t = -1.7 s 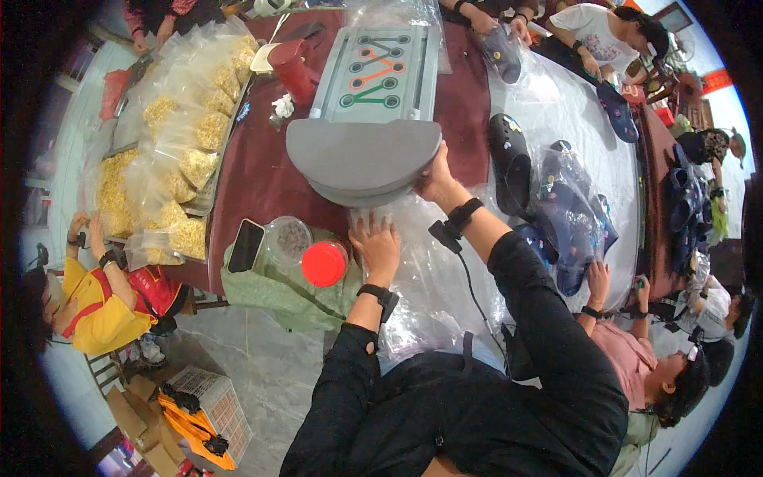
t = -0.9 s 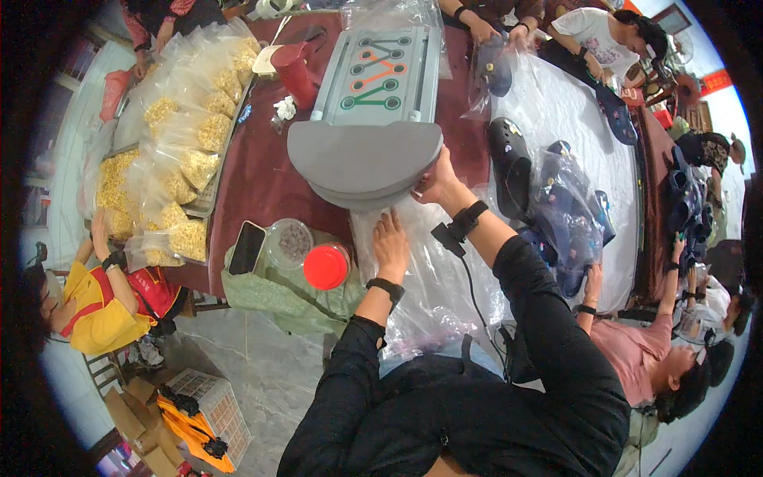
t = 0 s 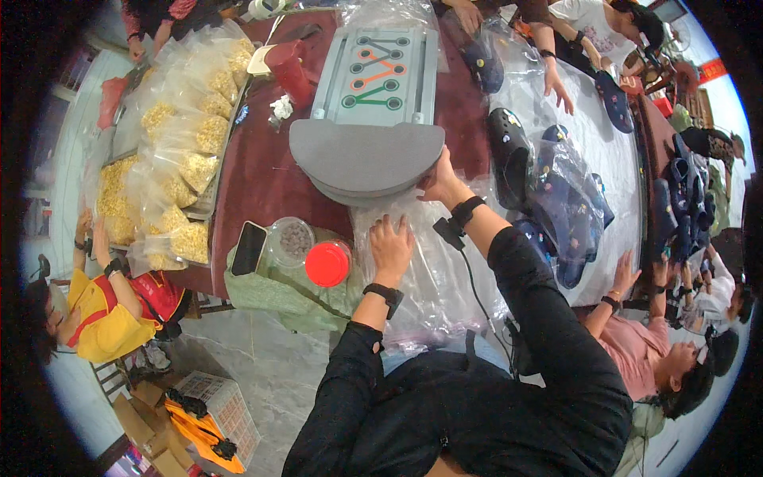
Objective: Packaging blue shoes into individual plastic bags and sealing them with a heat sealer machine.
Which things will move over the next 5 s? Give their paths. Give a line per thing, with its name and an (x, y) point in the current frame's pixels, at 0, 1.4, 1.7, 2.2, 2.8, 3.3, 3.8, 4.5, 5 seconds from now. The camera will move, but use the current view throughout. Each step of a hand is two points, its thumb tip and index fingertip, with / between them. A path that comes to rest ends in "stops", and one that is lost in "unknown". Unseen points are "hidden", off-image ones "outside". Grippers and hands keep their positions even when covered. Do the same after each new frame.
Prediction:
navy clog with charms: (565, 209) (565, 209) (561, 197) (573, 233) (485, 272) (465, 281) (448, 262) (454, 259) (458, 262)
navy clog with charms: (532, 238) (532, 238) (532, 238) (532, 238) (532, 238) (532, 238) (532, 238) (517, 251) (525, 242)
clear plastic bag: (563, 191) (575, 215) (556, 195) (560, 204) (491, 262) (468, 267) (454, 252) (463, 250) (467, 254)
left hand: (409, 235)/(404, 215) (426, 312)/(430, 296) (460, 307)/(458, 292) (512, 278)/(499, 247) (424, 266)/(447, 252) (419, 280)/(448, 278) (448, 302)/(441, 284) (442, 283)/(417, 270) (451, 285)/(420, 273)
right hand: (445, 142)/(416, 161) (547, 261)/(556, 256) (538, 231)/(561, 219) (548, 257)/(568, 245) (472, 312)/(495, 294) (445, 307)/(472, 287) (436, 283)/(440, 262) (517, 296)/(534, 278) (513, 291)/(525, 274)

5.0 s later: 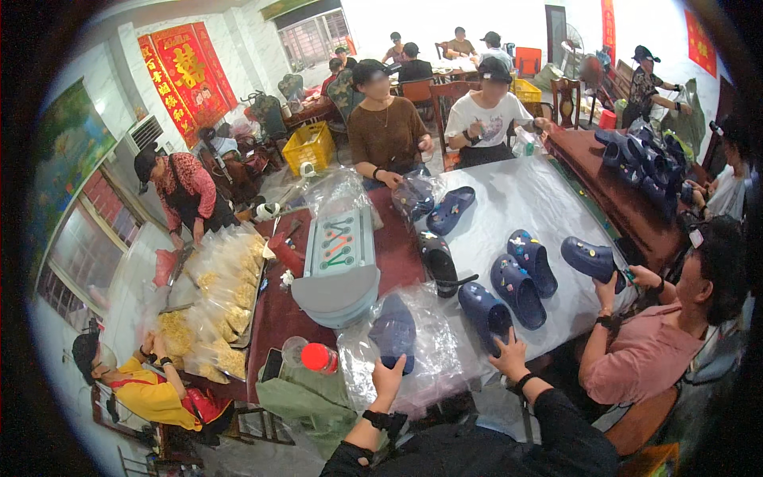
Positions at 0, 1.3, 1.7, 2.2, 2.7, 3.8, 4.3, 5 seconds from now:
navy clog with charms: (393, 333) (396, 332) (398, 330) (395, 334) (392, 333) (394, 361) (415, 366) (417, 382)
navy clog with charms: (486, 316) (460, 368) (439, 348) (427, 330) (421, 329) (426, 349) (444, 359) (449, 367)
clear plastic bag: (403, 328) (409, 328) (405, 322) (408, 325) (407, 327) (410, 349) (433, 363) (419, 380)
left hand: (405, 357)/(386, 359) (428, 350)/(404, 348) (432, 353)/(406, 348) (418, 353)/(403, 356) (403, 352)/(393, 358) (358, 349)/(362, 365) (386, 356)/(389, 378) (426, 369)/(429, 390)
right hand: (493, 358)/(496, 339) (489, 379)/(500, 385) (457, 363)/(469, 375) (432, 353)/(429, 354) (445, 333)/(461, 310) (461, 315)/(467, 321) (478, 329)/(480, 333) (470, 397)/(449, 348)

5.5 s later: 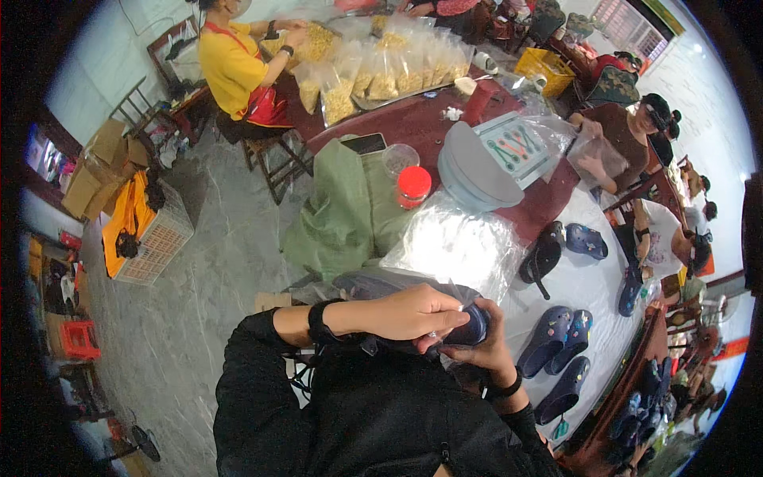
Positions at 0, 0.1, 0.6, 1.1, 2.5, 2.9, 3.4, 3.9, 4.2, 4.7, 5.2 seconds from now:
navy clog with charms: (399, 290) (385, 278) (432, 275) (389, 238) hidden hidden hidden hidden hidden hidden hidden
navy clog with charms: (467, 322) (459, 306) (464, 264) (422, 237) hidden hidden hidden hidden hidden hidden hidden
clear plastic bag: (405, 292) (390, 278) (437, 266) (391, 229) hidden hidden hidden hidden hidden hidden hidden
green woven sack: (340, 215) (340, 215) (340, 215) (329, 189) (349, 206) (359, 217) (361, 217) (381, 194) stops
left hand: (465, 318)/(439, 335) (441, 299)/(426, 315) (375, 231)/(384, 222) (329, 247)/(339, 247) (300, 210)/(308, 193) (303, 245)/(311, 233) (338, 252)/(344, 247) (308, 250)/(309, 250) (456, 253)/(470, 253) (674, 409)/(627, 466) (501, 274)/(464, 252)
right hand: (444, 352)/(474, 302) (435, 343)/(466, 291) (481, 293)/(528, 278) (420, 260)/(466, 257) (412, 288)/(428, 279) (416, 293)/(435, 280) (415, 304)/(429, 287) (411, 313)/(427, 296) (412, 316)/(428, 300) (409, 321)/(426, 307) (412, 323)/(427, 310)

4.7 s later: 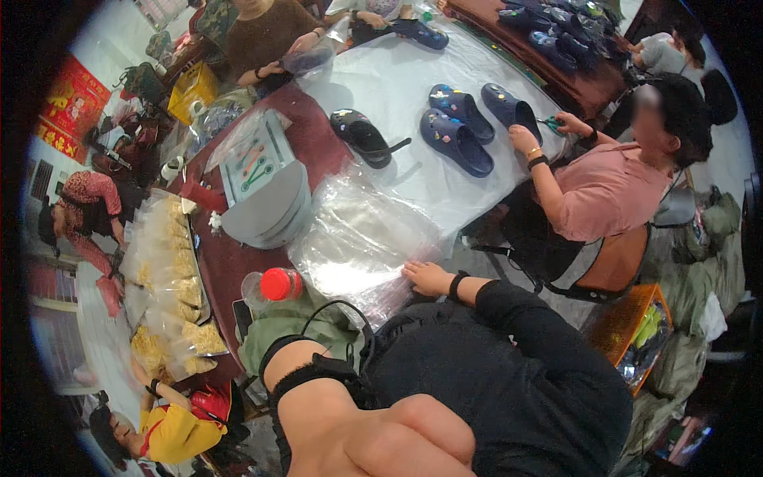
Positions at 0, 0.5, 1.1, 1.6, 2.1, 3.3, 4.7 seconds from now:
navy clog with colorful charms: (455, 142) (455, 142) (455, 142) (455, 142) (426, 164) (439, 280) (359, 214)
clear plastic bag: hidden hidden hidden (359, 247) (359, 247) (360, 230) (360, 211)
right hand: (416, 290)/(404, 271) (419, 286)/(406, 270) (422, 281)/(407, 266) (402, 275)/(390, 266) (458, 184)/(466, 173) (489, 270)/(476, 264) (402, 250)/(405, 231)

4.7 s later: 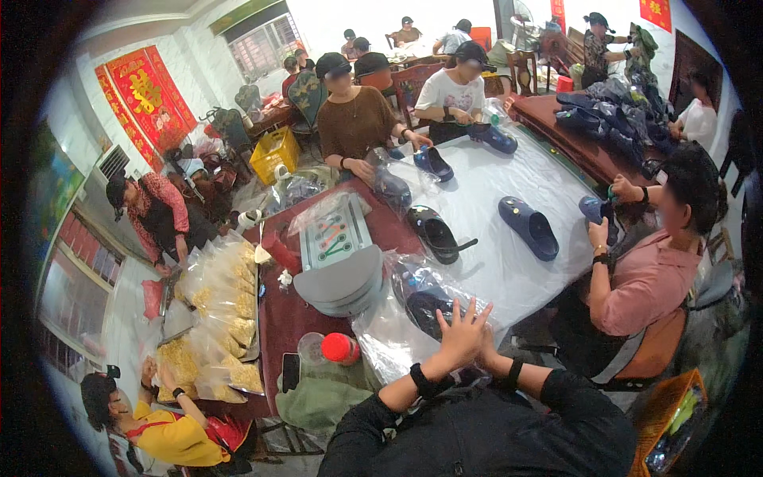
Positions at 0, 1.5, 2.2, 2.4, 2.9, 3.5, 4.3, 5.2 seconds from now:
navy clog with colorful charms: (427, 301) (455, 295) (449, 276) (446, 290) (447, 301) (440, 330) (436, 313) (424, 325)
navy clog with yellow charm: (528, 227) (528, 227) (488, 259) (500, 271) (529, 364) (519, 372) (472, 339) (444, 316)
clear plastic bag: (427, 298) (438, 308) (438, 306) (432, 315) (429, 317) (436, 328) (437, 326) (433, 320)
left hand: (483, 330)/(490, 304) (422, 293)/(428, 289) (433, 309)/(436, 297) (432, 295)/(433, 288) (463, 297)/(465, 289) (470, 360)/(468, 339) (486, 343)/(483, 324) (460, 322)/(458, 309)
right hand: (460, 336)/(464, 321) (436, 348)/(420, 321) (494, 281)/(496, 276) (519, 278)/(514, 274) (591, 386)/(568, 375) (540, 416)/(532, 397) (489, 378)/(485, 361) (460, 339)/(456, 322)

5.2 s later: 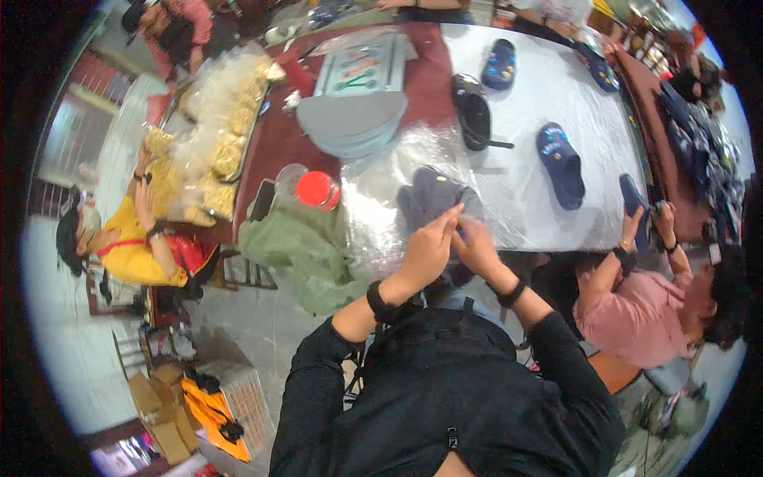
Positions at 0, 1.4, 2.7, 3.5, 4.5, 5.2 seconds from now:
navy clog with colorful charms: (415, 209) (329, 261) (283, 266) hidden hidden hidden
navy clog with yellow charm: (444, 205) (339, 240) (286, 285) hidden hidden hidden
clear plastic bag: (432, 200) (330, 251) (282, 272) hidden hidden hidden
clear plastic bag: hidden hidden (413, 206) (413, 206) (423, 182) (433, 193)
green woven sack: (298, 253) (290, 260) (292, 245) (300, 257) (312, 230) (312, 230)
left hand: (456, 225)/(461, 208) (332, 275)/(327, 274) (250, 317)/(252, 314) (281, 304)/(284, 292) (381, 245)/(387, 226) (405, 260)/(413, 247)
right hand: (447, 238)/(453, 218) (381, 220)/(379, 226) (252, 300)/(251, 295) (368, 230)/(370, 217) (456, 193)/(461, 188) (542, 193)/(556, 187)

